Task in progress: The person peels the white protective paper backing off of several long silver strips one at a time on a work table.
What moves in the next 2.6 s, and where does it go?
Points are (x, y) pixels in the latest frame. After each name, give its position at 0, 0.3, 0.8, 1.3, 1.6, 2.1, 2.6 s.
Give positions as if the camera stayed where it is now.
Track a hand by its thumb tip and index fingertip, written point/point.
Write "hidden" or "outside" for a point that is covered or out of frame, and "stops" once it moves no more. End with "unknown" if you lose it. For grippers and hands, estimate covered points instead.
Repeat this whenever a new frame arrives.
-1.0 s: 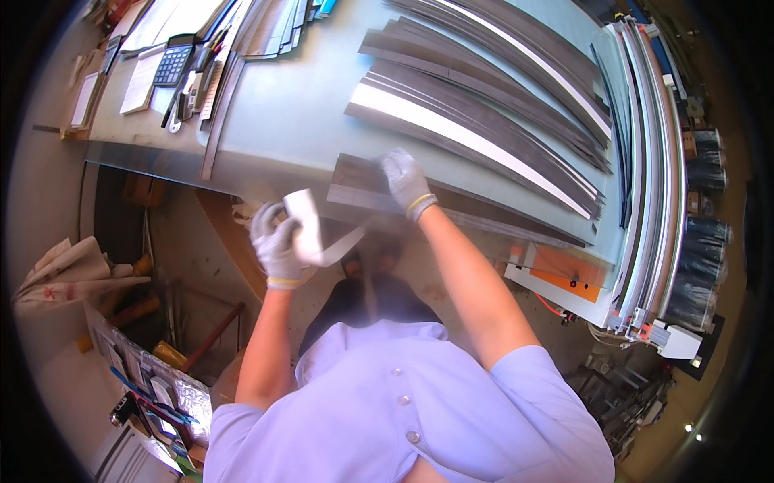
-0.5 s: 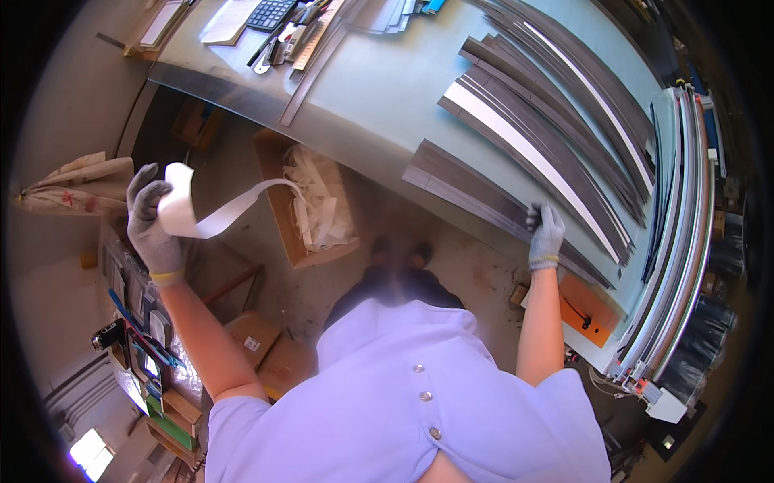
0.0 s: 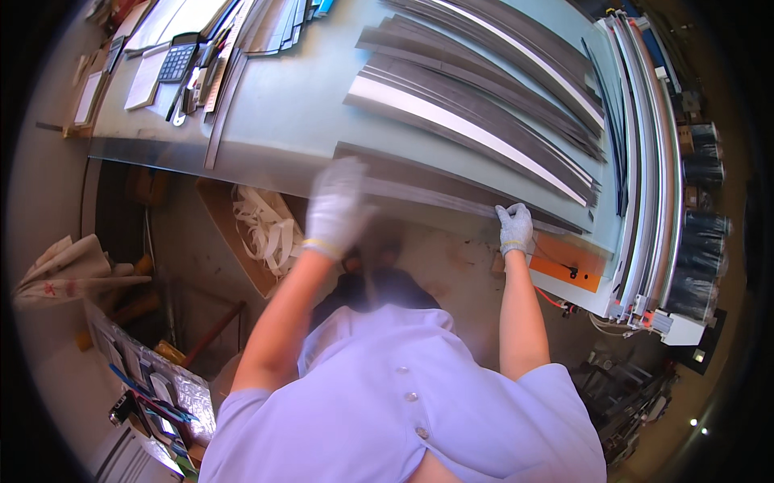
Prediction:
long tapered silver strip: (450, 193) (451, 191) (450, 200) (499, 230) (529, 191) (522, 105) (524, 113)
left hand: (363, 207)/(356, 165) (418, 205)/(413, 160) (376, 195)/(366, 152) (424, 227)/(442, 206) (458, 167)/(473, 152) (478, 79)/(492, 68) (488, 111)/(504, 76)
right hand: (499, 207)/(509, 215) (495, 209)/(508, 216) (491, 211)/(503, 216) (560, 230)/(558, 230) (583, 229)/(588, 225) (554, 259)/(566, 244) (544, 276)/(546, 269)

